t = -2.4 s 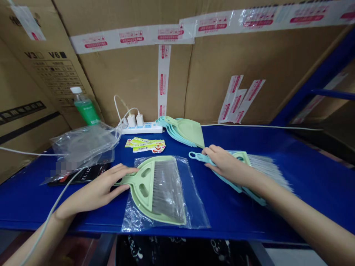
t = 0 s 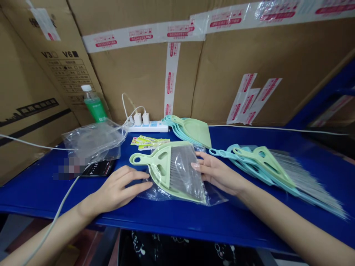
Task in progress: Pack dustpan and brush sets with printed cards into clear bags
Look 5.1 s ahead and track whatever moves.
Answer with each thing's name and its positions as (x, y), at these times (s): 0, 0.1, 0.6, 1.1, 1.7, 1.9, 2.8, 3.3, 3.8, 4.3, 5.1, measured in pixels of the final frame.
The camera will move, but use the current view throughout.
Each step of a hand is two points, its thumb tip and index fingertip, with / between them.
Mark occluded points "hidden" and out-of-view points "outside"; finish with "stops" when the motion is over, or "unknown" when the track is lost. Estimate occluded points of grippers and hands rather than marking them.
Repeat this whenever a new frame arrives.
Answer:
clear plastic bag: (180, 176) (180, 177) (167, 173) (115, 144) (98, 138) (98, 136) stops
green dustpan: (174, 173) (174, 174) (178, 168) (181, 167) (178, 171) (178, 173) (179, 174) (178, 172) (182, 169) (188, 165) (196, 148)
green brush with grey bristles: (172, 168) (171, 169) (177, 163) (178, 162) (175, 169) (174, 170) (176, 172) (177, 168) (183, 168) (192, 166) (209, 152)
left hand: (137, 185)/(153, 185) (136, 186)/(151, 187) (130, 178)/(140, 180) (102, 160)/(115, 151) (103, 152)/(97, 151) (106, 152)/(96, 150) (144, 173)/(147, 162) (147, 176)/(153, 166) (159, 178)/(162, 167) (167, 177)/(168, 169) (171, 150)/(173, 145)
right hand: (189, 165)/(185, 154) (188, 165)/(183, 154) (193, 160)/(185, 150) (194, 159)/(187, 147) (191, 163)/(185, 152) (190, 165)/(184, 154) (192, 176)/(187, 150) (175, 193)/(172, 186) (177, 192)/(185, 190) (183, 188)/(197, 190) (208, 159)/(211, 170)

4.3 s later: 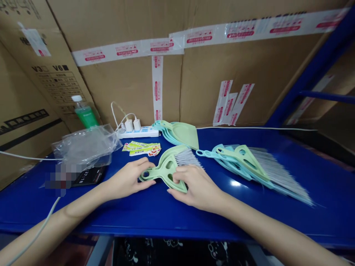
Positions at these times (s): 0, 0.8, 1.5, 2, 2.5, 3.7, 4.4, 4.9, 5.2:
green dustpan: (175, 168) (181, 151) (194, 132) (189, 133) stops
green brush with grey bristles: (177, 168) (189, 154) (239, 138) (240, 148) (241, 149) (249, 152) (247, 150) (248, 150) (241, 147)
left hand: (154, 180)/(156, 173) (156, 154)/(159, 149) (179, 127)/(179, 123) (173, 126)/(176, 123) (167, 123)/(172, 121) (166, 124)/(172, 121) stops
right hand: (170, 190)/(181, 191) (187, 160)/(192, 171) (224, 133)/(230, 144) (228, 150)/(237, 160) (228, 160)/(240, 163) (251, 160)/(251, 163) (240, 161)/(250, 164) (239, 161)/(251, 166) (229, 156)/(242, 162)

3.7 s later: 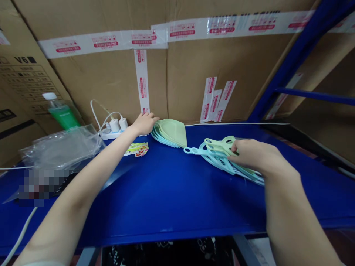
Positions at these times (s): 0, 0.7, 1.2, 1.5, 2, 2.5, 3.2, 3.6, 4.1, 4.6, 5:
green brush with grey bristles: (232, 148) (230, 146) (231, 145) (225, 143) (224, 143) (222, 143) (230, 146) (230, 146) (228, 142) (231, 143) (234, 144)
left hand: (152, 123)/(159, 120) (153, 123)/(160, 119) (152, 123)/(159, 120) (151, 124)/(159, 120) (149, 128)/(160, 119) (164, 135)/(168, 136) (160, 136)/(161, 137) (160, 137)/(163, 136) (164, 139)/(169, 137) (181, 148)/(185, 146) (217, 160)/(214, 155)
right hand: (233, 155)/(234, 158) (224, 157)/(233, 160) (223, 157)/(234, 162) (214, 152)/(226, 158) (215, 151)/(225, 157) (199, 145)/(202, 139) (194, 153)/(189, 136) (191, 151)/(186, 144) (213, 143)/(207, 138) (223, 143)/(210, 140) (227, 146)/(213, 141)

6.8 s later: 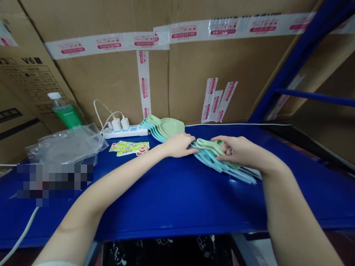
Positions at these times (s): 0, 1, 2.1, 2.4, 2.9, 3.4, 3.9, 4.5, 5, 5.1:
green brush with grey bristles: (223, 150) (219, 151) (225, 149) (223, 149) (223, 150) (222, 151) (221, 149) (221, 150) (231, 157) (231, 157)
left hand: (197, 151)/(192, 146) (180, 153)/(183, 144) (184, 153)/(190, 147) (168, 164)/(171, 161) (147, 174)/(152, 170) stops
right hand: (216, 156)/(207, 145) (215, 158)/(202, 143) (222, 160)/(211, 141) (218, 159)/(209, 142) (207, 150)/(204, 146) (202, 150)/(200, 148) (198, 150)/(198, 147) (192, 147)/(197, 146) (177, 156)/(182, 144) (171, 160)/(175, 151)

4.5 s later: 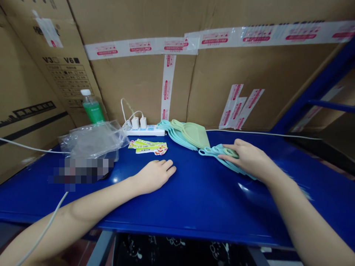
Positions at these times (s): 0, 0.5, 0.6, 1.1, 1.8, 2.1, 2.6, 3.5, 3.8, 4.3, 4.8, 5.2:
green brush with grey bristles: (247, 157) (261, 166) stops
stack of blue and green brushes: (242, 163) (249, 166) stops
left hand: (167, 173)/(172, 170) (166, 173)/(172, 170) (167, 174)/(172, 170) (167, 174)/(172, 170) (166, 176)/(169, 173) (168, 178)/(164, 180) (174, 187)/(163, 187) stops
right hand: (216, 151)/(219, 150) (200, 159)/(203, 147) (193, 162)/(196, 153) (183, 159)/(189, 165) (184, 165)/(190, 171) (184, 164)/(191, 170) (187, 163)/(194, 169) (188, 162)/(192, 167) (193, 160)/(187, 162) (192, 158)/(188, 153) (191, 156)/(188, 149) (191, 155)/(187, 149)

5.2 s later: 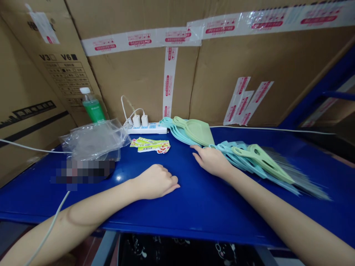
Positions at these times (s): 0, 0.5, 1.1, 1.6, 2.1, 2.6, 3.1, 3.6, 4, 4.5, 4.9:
green dustpan: (198, 132) (198, 132) (198, 132) (198, 132) (198, 132) (201, 131) (200, 130) (194, 127) (183, 148) (186, 175) (192, 187)
green brush with grey bristles: (270, 163) (270, 163) (270, 163) (270, 163) (270, 163) (275, 164) (265, 157) (244, 154) (231, 163) (218, 170) (211, 180)
left hand: (178, 186)/(167, 187) (178, 186)/(167, 187) (178, 186)/(166, 187) (185, 180)/(170, 180) (187, 152)/(193, 149) (193, 138)/(196, 139) (194, 136)/(194, 139) (191, 138)/(191, 141) (180, 164)/(177, 168) (182, 194)/(177, 197) (186, 203)/(182, 206)
right hand: (194, 153)/(191, 147) (198, 153)/(193, 155) (197, 146)/(206, 156) (204, 146)/(208, 153) (235, 139)/(227, 136) (248, 157)/(239, 153) (237, 148)/(228, 145) (218, 147)/(212, 147) (203, 155)/(197, 151) (188, 169)/(183, 163) (180, 175)/(173, 167)

